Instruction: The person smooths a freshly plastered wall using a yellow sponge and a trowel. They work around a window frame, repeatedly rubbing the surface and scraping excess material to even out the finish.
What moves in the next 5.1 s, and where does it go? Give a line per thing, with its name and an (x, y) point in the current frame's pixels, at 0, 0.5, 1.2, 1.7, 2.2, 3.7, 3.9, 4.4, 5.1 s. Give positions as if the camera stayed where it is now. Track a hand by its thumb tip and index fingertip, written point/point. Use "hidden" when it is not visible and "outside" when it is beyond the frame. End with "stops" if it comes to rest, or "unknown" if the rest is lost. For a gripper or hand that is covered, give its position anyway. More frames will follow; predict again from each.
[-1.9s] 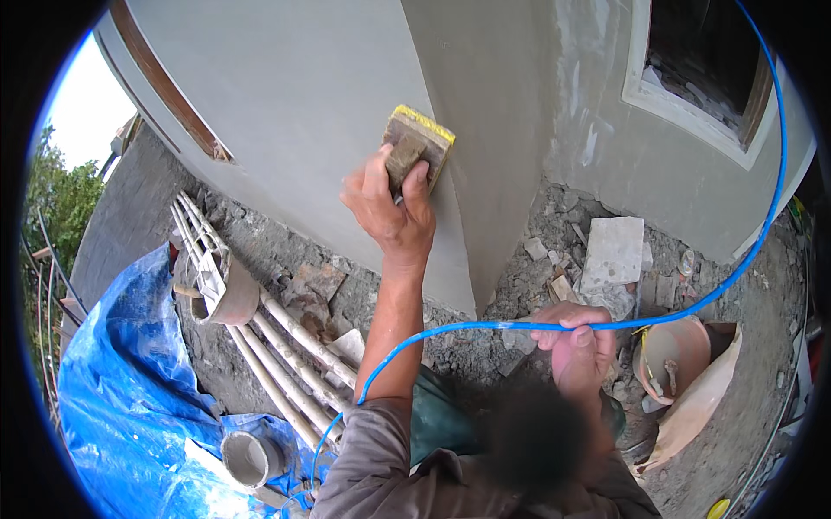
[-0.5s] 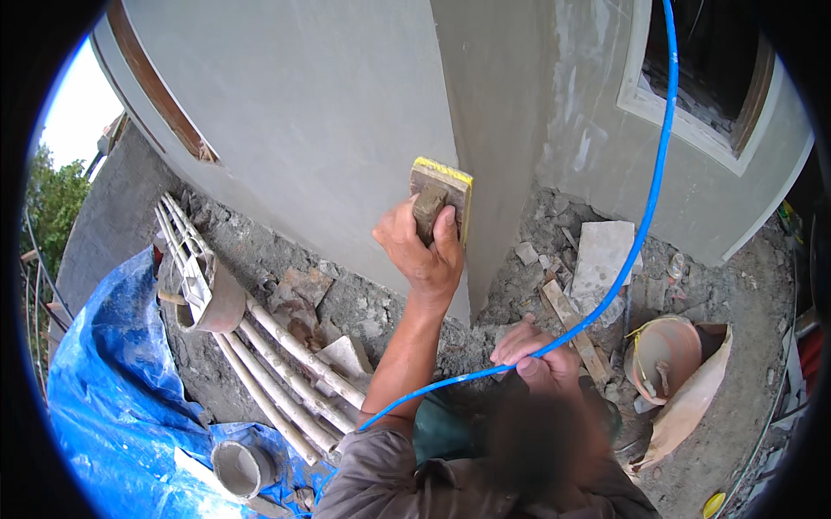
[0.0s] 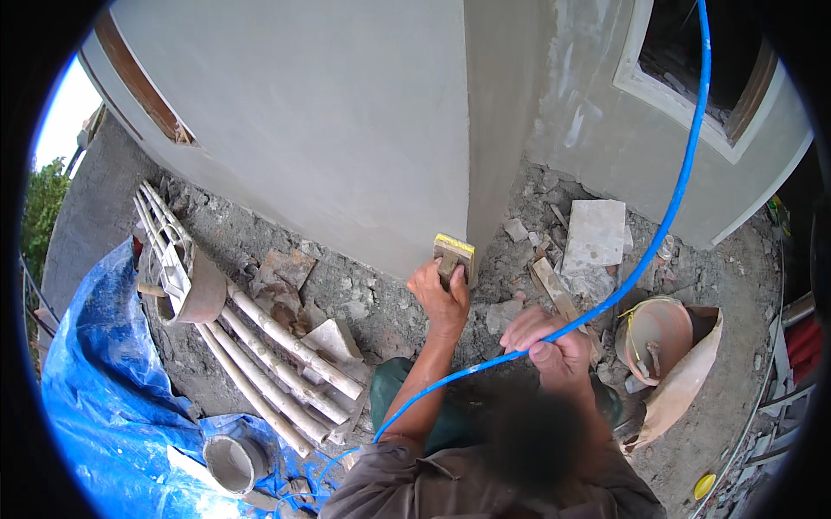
yellow sponge float with wooden handle: (453, 261) (468, 302) (508, 27) (536, 122) (551, 235) hidden hidden outside outside
blue cable: (551, 337) (382, 456) stops
left hand: (459, 268)/(439, 258) (449, 316)/(441, 305) (422, 352)/(420, 344) (406, 361)/(395, 350) (431, 364)/(419, 353) outside outside outside outside
right hand: (529, 350)/(515, 345) (484, 328)/(478, 321) (530, 13)/(531, 24) (556, 113)/(550, 108) (564, 221)/(556, 230) (655, 459)/(663, 464) (661, 471)/(666, 476) outside outside

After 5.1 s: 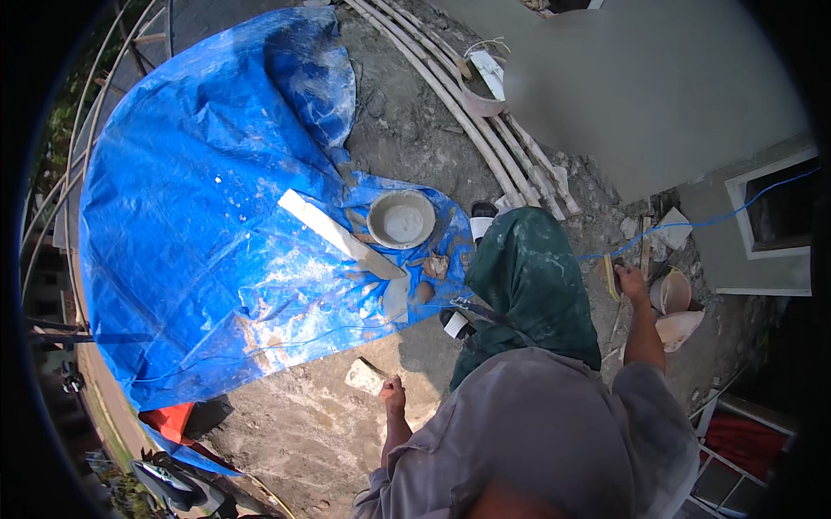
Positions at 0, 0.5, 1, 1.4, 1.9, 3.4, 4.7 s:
yellow sponge float with wooden handle: (613, 276) (542, 249) (503, 124) (467, 69) (445, 71) (580, 84) (583, 130)
left hand: (394, 376)/(398, 382) (371, 339)/(376, 349) (341, 261)/(345, 274) (304, 150)/(300, 163) outside (581, 23)/(596, 21) (577, 21)/(594, 18)
right hand: (614, 267)/(616, 275) (540, 239)/(547, 248) (500, 115)/(507, 124) (464, 60)/(471, 74) (455, 61)/(452, 83) (580, 80)/(578, 85) (582, 128)/(577, 133)

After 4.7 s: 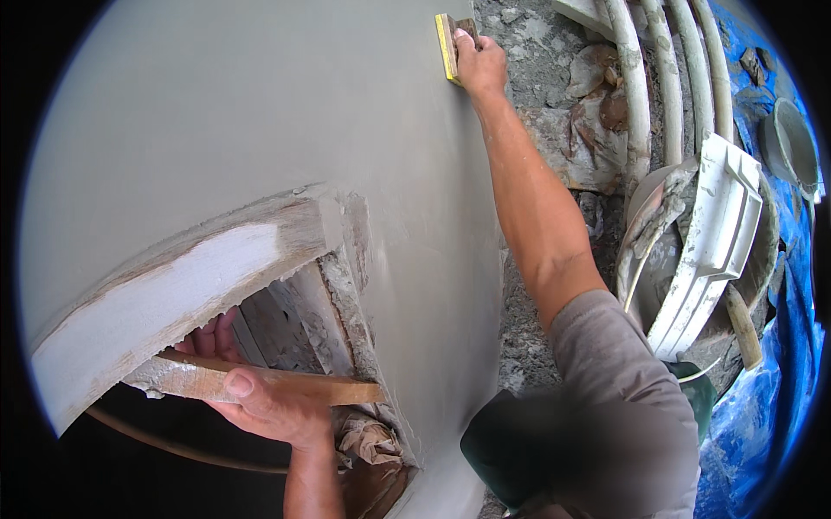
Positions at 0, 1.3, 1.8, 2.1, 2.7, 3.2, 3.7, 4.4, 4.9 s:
yellow sponge float with wooden handle: (453, 48) (446, 318) (438, 118) (479, 296) (495, 269) (495, 321) (490, 351) (501, 354) (483, 405)
left hand: (223, 377)/(175, 331) (197, 344)/(190, 302) (196, 345)/(189, 298) (192, 354)/(187, 308) (189, 354)/(181, 307) (187, 354)/(176, 301) (186, 359)/(177, 298) (187, 343)/(189, 296) (510, 497)/(491, 485)
right hand: (459, 45)/(469, 57) (456, 325)/(456, 302) (463, 136)/(456, 122) (496, 295)/(490, 279) (510, 275)/(506, 261) (511, 309)/(506, 296) (506, 332)/(499, 320) (517, 352)/(512, 341) (429, 209)/(414, 181)

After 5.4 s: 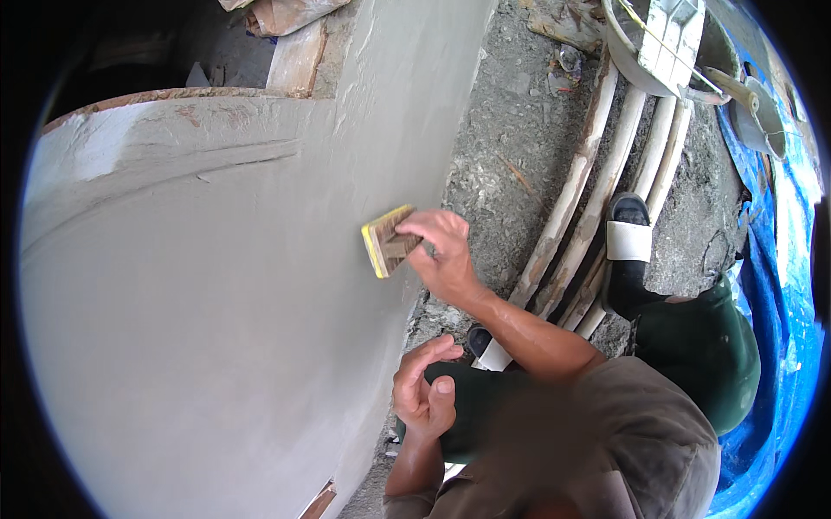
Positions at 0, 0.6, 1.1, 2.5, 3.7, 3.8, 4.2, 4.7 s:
yellow sponge float with wooden handle: (391, 240) (420, 215) (439, 35) (397, 134) (452, 112) (423, 242) (485, 84) (429, 278)
left hand: (444, 381)/(424, 347) (433, 415)/(415, 384) (396, 411)/(381, 377) (414, 417)/(408, 380) (415, 407)/(411, 371) (419, 407)/(416, 370) (417, 411)/(415, 376) (407, 429)/(410, 392)
right hand: (420, 228)/(402, 206) (433, 225)/(424, 208) (441, 50)/(446, 51) (410, 164)/(415, 138) (470, 135)/(465, 122) (438, 247)/(432, 233) (488, 109)/(489, 96) (444, 281)/(438, 268)

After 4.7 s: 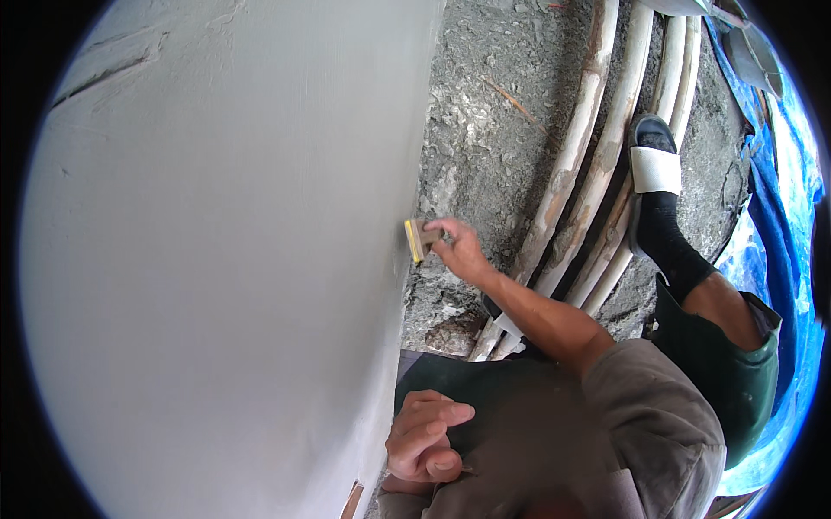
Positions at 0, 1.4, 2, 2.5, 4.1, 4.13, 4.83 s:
yellow sponge float with wooden handle: (419, 240) (416, 227) (428, 59) (429, 257) (400, 196) (390, 224) (342, 233)
left hand: (445, 473)/(440, 426) (447, 423)/(429, 403) (427, 419)/(415, 404) (437, 442)/(427, 422) (430, 444)/(424, 424) (426, 446)/(420, 425) (435, 426)/(430, 414)
right hand: (437, 240)/(428, 225) (437, 210)/(426, 196) (445, 82)/(430, 69) (430, 268)/(424, 255) (413, 204)/(413, 207) (400, 214)/(403, 213) (337, 234)/(363, 204)

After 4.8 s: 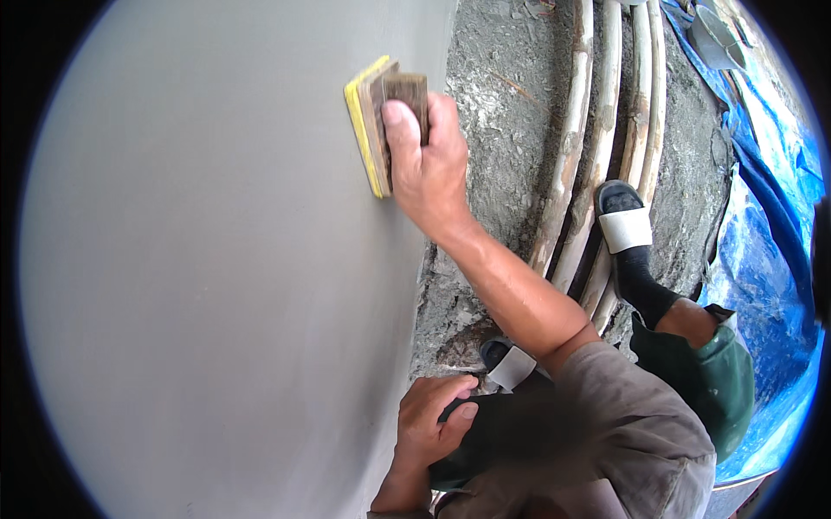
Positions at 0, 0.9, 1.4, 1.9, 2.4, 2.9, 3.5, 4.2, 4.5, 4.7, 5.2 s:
yellow sponge float with wooden handle: (383, 123) outside outside (421, 28) (385, 404) (403, 434) (378, 470) (418, 454) (417, 452) (414, 476) (420, 447)
left hand: (477, 401)/(470, 381) (455, 346)/(445, 328) (457, 300)/(443, 288) (475, 287)/(459, 275) (416, 473)/(422, 460) (407, 440)/(405, 435) (381, 478)/(383, 467) (417, 462)/(421, 452) (418, 463)/(428, 451) (414, 488)/(426, 478) (423, 456)/(430, 445)
right hand: (382, 112)/(405, 101) outside outside (431, 5)/(431, 25) (395, 412)/(380, 390) (414, 407)/(414, 397) (451, 332)/(451, 323) (403, 411)/(405, 393) (416, 457)/(414, 442) (411, 515)/(406, 501) outside

